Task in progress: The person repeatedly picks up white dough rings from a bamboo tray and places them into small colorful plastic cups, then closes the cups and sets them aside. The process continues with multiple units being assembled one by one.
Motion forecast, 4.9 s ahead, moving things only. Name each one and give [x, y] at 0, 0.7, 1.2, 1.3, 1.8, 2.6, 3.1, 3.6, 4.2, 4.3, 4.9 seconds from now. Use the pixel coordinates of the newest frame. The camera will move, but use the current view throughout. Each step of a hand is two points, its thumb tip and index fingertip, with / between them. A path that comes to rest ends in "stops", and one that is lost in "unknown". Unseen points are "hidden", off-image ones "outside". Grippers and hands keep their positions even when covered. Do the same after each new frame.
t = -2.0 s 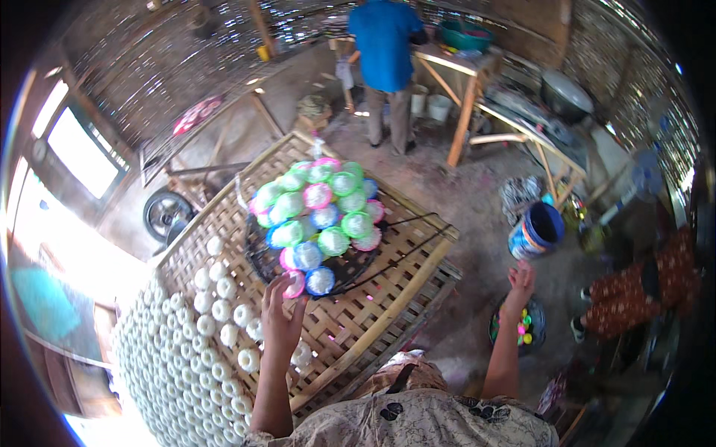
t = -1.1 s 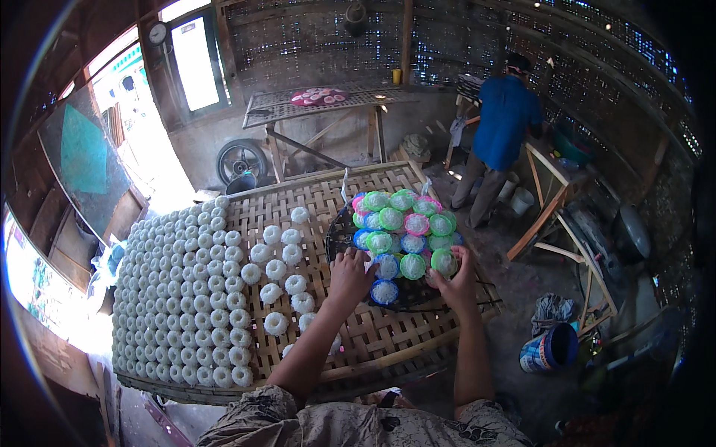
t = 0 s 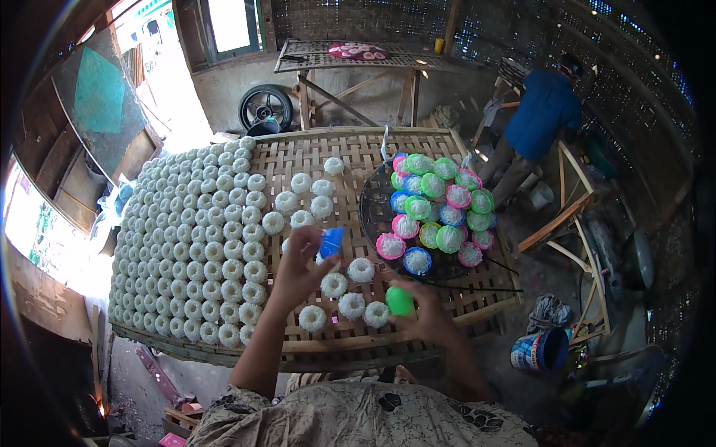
blue plastic cup: [331, 242] hidden hidden hidden [421, 298] [484, 428] hidden hidden hidden hidden hidden
green plastic cup: [399, 299] [318, 263] [288, 263] [287, 265] [428, 307] [489, 425] hidden hidden hidden hidden hidden
blue plastic cup: [417, 261] [418, 258] [378, 281] [381, 282] [417, 287] hidden hidden hidden hidden hidden hidden
pink plastic cup: [390, 246] [390, 246] [390, 246] [390, 246] [390, 246] [390, 246] [389, 241] [290, 204] [295, 170] [284, 160] [312, 229]
green plastic cup: [450, 239] [450, 239] [450, 239] [450, 239] [450, 239] [450, 239] [450, 239] [432, 226] [343, 216] [340, 213] [302, 226]
left hand: [335, 259]/[327, 238] [306, 258]/[326, 250] [278, 253]/[292, 249] [279, 254]/[293, 250] [385, 263]/[388, 249] [369, 226]/[371, 218] [394, 258]/[387, 217] [293, 196]/[291, 188] [303, 174]/[280, 152] [297, 165]/[274, 146] [283, 210]/[314, 210]
right hand: [394, 317]/[397, 281] [406, 267]/[425, 243] [372, 291]/[386, 270] [375, 289]/[390, 272] [449, 286]/[423, 279] [501, 434]/[496, 427] [466, 266]/[484, 245] [429, 225]/[430, 213] [340, 212]/[344, 199] [339, 209]/[340, 197] [333, 182]/[331, 168]

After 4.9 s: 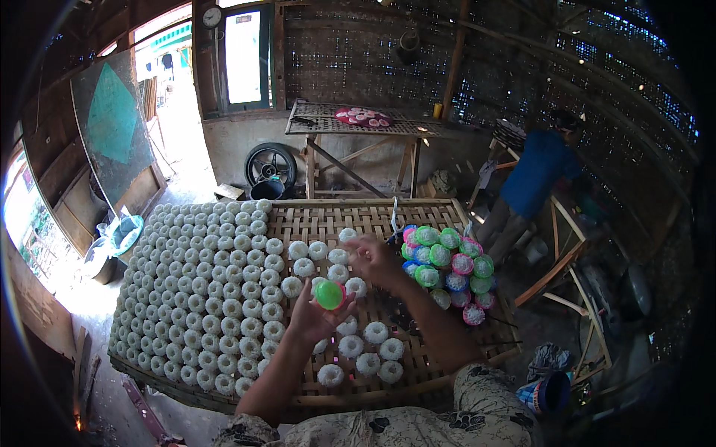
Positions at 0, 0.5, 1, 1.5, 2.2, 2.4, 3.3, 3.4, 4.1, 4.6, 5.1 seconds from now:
pink plastic cup: [338, 297] [289, 313] [273, 326] [290, 298] [515, 435] outside hidden hidden hidden hidden hidden
green plastic cup: [328, 294] [304, 315] [288, 326] [302, 290] [521, 428] hidden hidden hidden hidden hidden hidden
green plastic cup: [426, 236] [417, 220] [333, 228] [315, 285] [522, 425] hidden hidden hidden hidden hidden hidden
pink plastic cup: [462, 264] [462, 264] [462, 264] [462, 264] [462, 264] [462, 264] [458, 263] [460, 263] [360, 250] [370, 261] [321, 232]
green plastic cup: hidden hidden hidden hidden [449, 250] [449, 250] [449, 250] [449, 250] [449, 250] [442, 255] [351, 217]
left hand: [311, 278]/[340, 280] [288, 309]/[300, 301] [278, 325]/[286, 311] [321, 308]/[291, 285] [355, 305]/[347, 278] [363, 295]/[360, 269] [286, 347]/[285, 342] [278, 348]/[278, 343] [307, 330]/[305, 324] [375, 273]/[374, 248] [336, 237]/[321, 223]
right hand: [359, 256]/[357, 242] [408, 230]/[410, 216] [330, 232]/[342, 219] [327, 261]/[311, 269] [530, 435]/[528, 423] outside [467, 276]/[454, 249] [469, 276]/[455, 249] [355, 259]/[369, 238] [448, 266]/[431, 248] [342, 230]/[348, 211]

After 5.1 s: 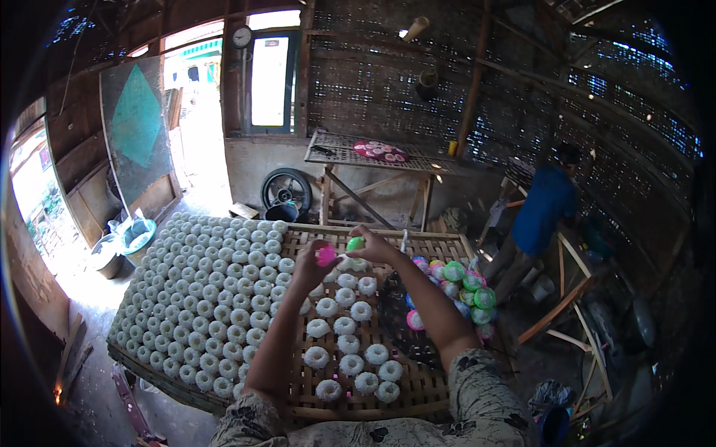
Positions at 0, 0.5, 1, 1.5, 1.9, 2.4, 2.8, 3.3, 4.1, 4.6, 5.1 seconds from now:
pink plastic cup: [326, 256] [263, 289] [445, 342] outside hidden hidden hidden hidden hidden hidden hidden
green plastic cup: [356, 244] [319, 235] [447, 331] hidden hidden hidden hidden hidden hidden hidden hidden
green plastic cup: [484, 298] [484, 298] [484, 298] [484, 298] [484, 298] [482, 299] [434, 303] [298, 256] [304, 257] [206, 337] [207, 345]
pink plastic cup: hidden hidden hidden [421, 266] [421, 266] [421, 266] [421, 266] [421, 266] [424, 266] [427, 273] [368, 235]
left hand: [340, 262]/[327, 248] [251, 277]/[265, 274] [433, 344]/[434, 315] [401, 334]/[398, 316] [376, 336]/[379, 322] [369, 355]/[374, 349] [343, 350]/[354, 343] [301, 244]/[308, 247] [309, 264]/[304, 240] [212, 341]/[206, 322] [201, 348]/[200, 335]
right hand: [346, 256]/[353, 238] [317, 243]/[331, 222] [472, 333]/[452, 326] outside outside [476, 307]/[494, 287] [428, 318]/[440, 284] [413, 346]/[425, 314] [419, 272]/[427, 258] [417, 276]/[419, 265] [355, 241]/[369, 233]

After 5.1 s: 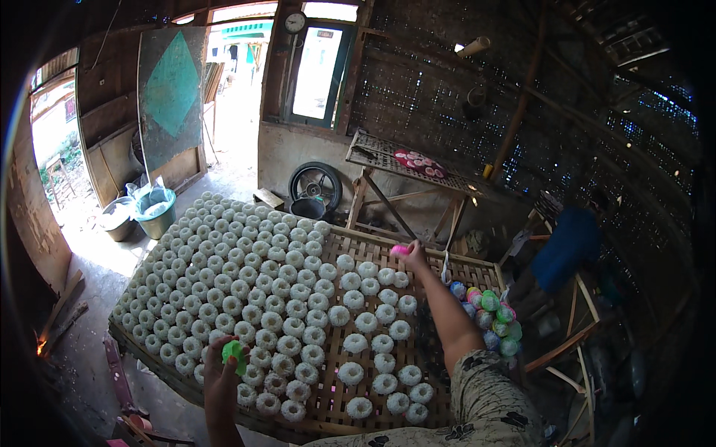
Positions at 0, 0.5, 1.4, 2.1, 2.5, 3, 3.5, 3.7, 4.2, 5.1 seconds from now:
green plastic cup: [234, 355] [325, 333] hidden hidden hidden hidden hidden hidden hidden hidden
pink plastic cup: [401, 250] [364, 282] [331, 360] [331, 350] [443, 386] outside hidden hidden hidden hidden
blue plastic cup: [458, 291] [458, 291] [395, 255] [356, 307] [445, 370] outside hidden hidden hidden hidden
pink plastic cup: [446, 343] [446, 343] [446, 343] [446, 343] [446, 343] [446, 343] [446, 343] [446, 343] [436, 341] [330, 346]
left hand: [228, 359]/[225, 342] [300, 318]/[329, 319] [309, 345]/[337, 350] [336, 344]/[325, 335] [414, 383]/[415, 361] [399, 369]/[401, 352] [404, 372]/[409, 356] [415, 370]/[420, 352] [430, 337]/[422, 333] [329, 355]/[319, 344]
right hand: [388, 255]/[403, 249] [372, 271]/[370, 271] [389, 255]/[400, 244] [369, 297]/[356, 297] [466, 372]/[437, 367] outside outside [536, 441]/[537, 439] [494, 369]/[495, 375] [491, 374]/[490, 379]

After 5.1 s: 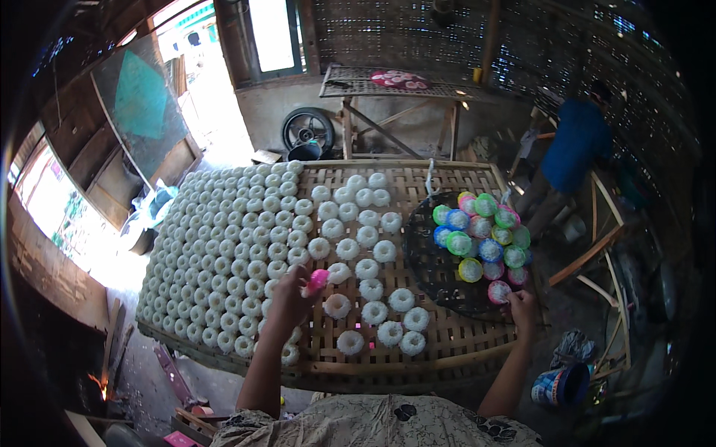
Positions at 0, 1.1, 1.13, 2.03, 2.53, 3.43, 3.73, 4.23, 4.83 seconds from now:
pink plastic cup: [318, 279] [331, 302] [332, 300] [392, 301] [570, 320] outside hidden hidden hidden
pink plastic cup: [499, 292] [392, 277] [392, 276] [402, 303] [573, 320] outside hidden hidden hidden
left hand: [318, 289]/[306, 279] [324, 306]/[325, 288] [323, 305]/[325, 287] [389, 314]/[377, 287] [382, 315]/[376, 295] [351, 307]/[355, 288] [341, 298]/[342, 282] [417, 266]/[420, 251] [446, 244]/[440, 250]
right hand: [509, 293]/[509, 299] [396, 289]/[400, 271] [396, 287]/[400, 269] [415, 286]/[395, 285] [578, 321]/[573, 307] outside outside [521, 281]/[521, 283] [484, 250]/[492, 252]

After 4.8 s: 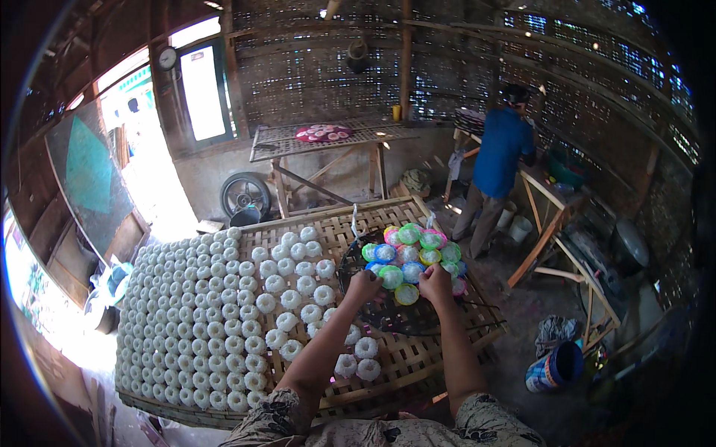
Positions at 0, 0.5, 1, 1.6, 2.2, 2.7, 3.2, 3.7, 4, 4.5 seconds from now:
green plastic cup: [389, 276] [284, 234] [264, 224] [278, 235] [273, 266] [282, 282] [273, 288] [260, 304] [338, 299] [520, 376]
blue plastic cup: [413, 272] [413, 274] [367, 241] [336, 249] [338, 249] [287, 264] [279, 280] [271, 302] [330, 302] [515, 367]
blue plastic cup: [385, 254] [385, 254] [385, 254] [385, 254] [385, 254] [385, 254] [330, 227] [322, 210] [392, 269] [512, 362]
left hand: [382, 277]/[379, 284] [283, 236]/[275, 237] [274, 229]/[260, 219] [262, 235]/[278, 233] [254, 262]/[277, 261] [268, 272]/[295, 275] [266, 275]/[284, 275] [255, 299]/[263, 292] [345, 315]/[344, 294] [334, 295]/[332, 267]
right hand: [421, 274]/[430, 274] [410, 277]/[421, 269] [370, 238]/[374, 232] [384, 259]/[363, 246] [341, 251]/[332, 234] [307, 251]/[302, 235] [334, 242]/[331, 225] [321, 219]/[330, 211] [344, 286]/[327, 295] [532, 365]/[524, 351]

